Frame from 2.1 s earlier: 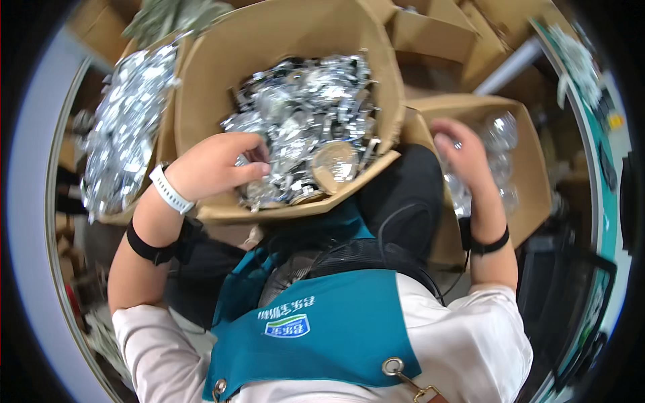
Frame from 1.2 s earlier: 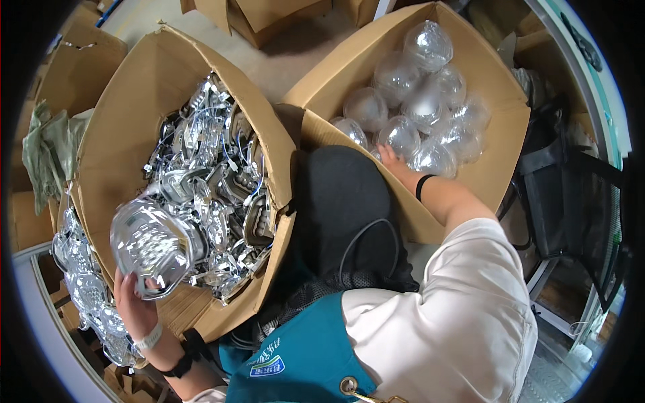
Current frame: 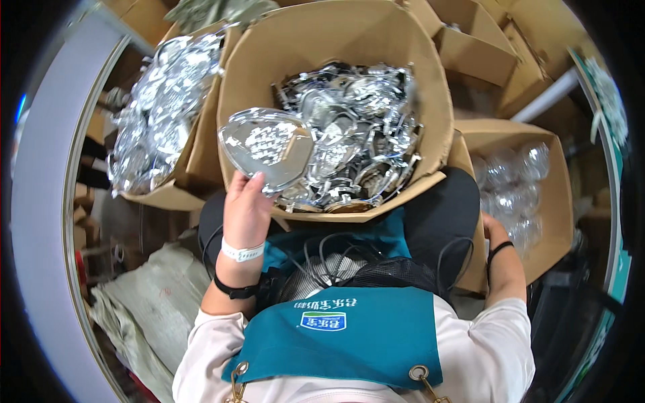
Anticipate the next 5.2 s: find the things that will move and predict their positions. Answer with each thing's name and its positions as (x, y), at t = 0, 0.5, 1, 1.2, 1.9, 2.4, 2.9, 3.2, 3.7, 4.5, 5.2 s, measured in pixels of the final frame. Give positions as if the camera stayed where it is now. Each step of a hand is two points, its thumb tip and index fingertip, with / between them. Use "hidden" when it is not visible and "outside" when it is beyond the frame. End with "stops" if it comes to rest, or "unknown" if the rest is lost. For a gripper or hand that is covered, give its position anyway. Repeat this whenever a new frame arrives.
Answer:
chrome LED lamp reflector: (267, 147) (252, 145) (363, 139) (326, 130) (274, 193) (295, 215) (340, 206) (338, 209) (321, 190) (314, 150) (313, 141)
clear plastic lamp cover: (496, 203) (501, 207) (426, 172) (338, 141) (311, 195) (305, 217) (348, 218) (344, 222) (322, 194) (309, 151) (309, 142)
left hand: (259, 176)/(258, 150) (253, 176)/(252, 155) (298, 187)/(318, 147) (265, 211)/(240, 127) (251, 265)/(258, 145) (316, 300)/(267, 163) (344, 236)/(327, 198) (343, 242)/(324, 222) (285, 205)/(293, 203) (282, 201)/(293, 193) (282, 181)/(296, 161)
right hand: (466, 206)/(461, 209) (515, 184)/(511, 187) (392, 120)/(342, 123) (377, 104)/(318, 104) (314, 260)/(312, 148) (328, 295)/(298, 181) (350, 169)/(345, 182) (345, 169)/(347, 187) (379, 132)/(358, 128) (362, 160)/(323, 148) (327, 180)/(327, 155)

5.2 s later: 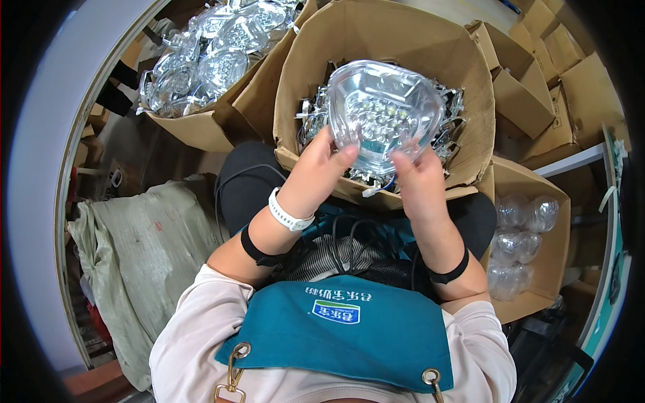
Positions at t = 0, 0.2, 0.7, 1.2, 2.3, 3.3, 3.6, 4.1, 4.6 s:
chrome LED lamp reflector: (383, 115) (321, 134) (291, 120) (311, 126) (319, 134) (316, 134) (316, 133) (317, 130) (326, 125)
clear plastic lamp cover: (384, 113) (309, 132) (279, 127) (298, 129) (306, 134) (303, 135) (303, 134) (305, 133) (316, 129)
left hand: (352, 137)/(362, 126) (293, 119)/(334, 124) (290, 112)/(315, 113) (296, 112)/(322, 112) (300, 116)/(325, 113) (285, 115)/(325, 116) (285, 113)/(324, 114) (292, 115)/(321, 110) (288, 110)/(334, 109)
right hand: (393, 151)/(389, 132) (341, 205)/(363, 134) outside (513, 402)/outside (523, 384)/outside (525, 370)/outside (521, 362)/(492, 401) (492, 333)/(482, 334) (381, 185)/(387, 178)

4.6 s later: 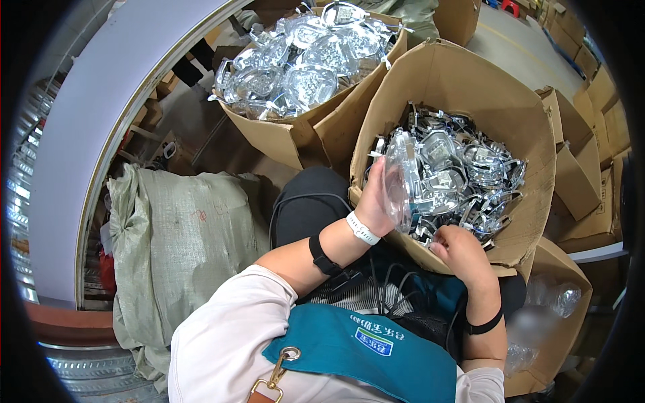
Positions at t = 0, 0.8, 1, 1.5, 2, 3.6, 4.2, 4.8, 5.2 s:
chrome LED lamp reflector: (405, 179) (402, 179) (401, 179) (386, 182) (379, 177) stops
clear plastic lamp cover: (394, 180) (391, 180) (389, 180) (372, 179) (363, 172) (357, 165) stops
left hand: (373, 153)/(416, 165) (371, 155)/(411, 164) (371, 154)/(409, 162) (372, 160)/(399, 168) (377, 161)/(399, 165) (376, 164)/(398, 164) (375, 163)/(398, 164) (377, 163)/(399, 164) (382, 166)/(403, 166)

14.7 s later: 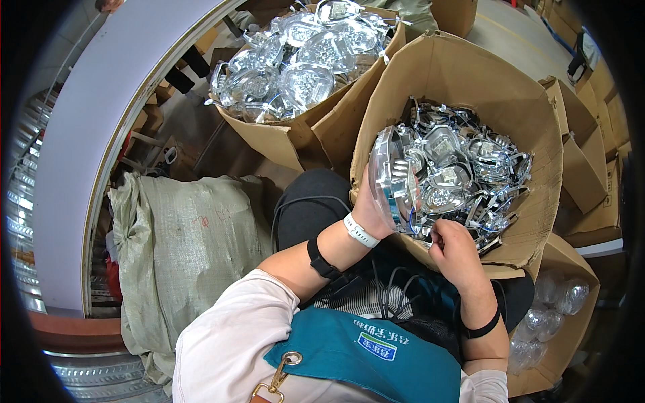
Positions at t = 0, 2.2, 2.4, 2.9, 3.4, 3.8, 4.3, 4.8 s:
chrome LED lamp reflector: hidden (396, 178) (396, 178) (396, 176) (323, 141) (230, 68) (213, 89) (233, 78)
clear plastic lamp cover: hidden (381, 180) (381, 180) (382, 179) (321, 142) (228, 67) (212, 88) (231, 77)

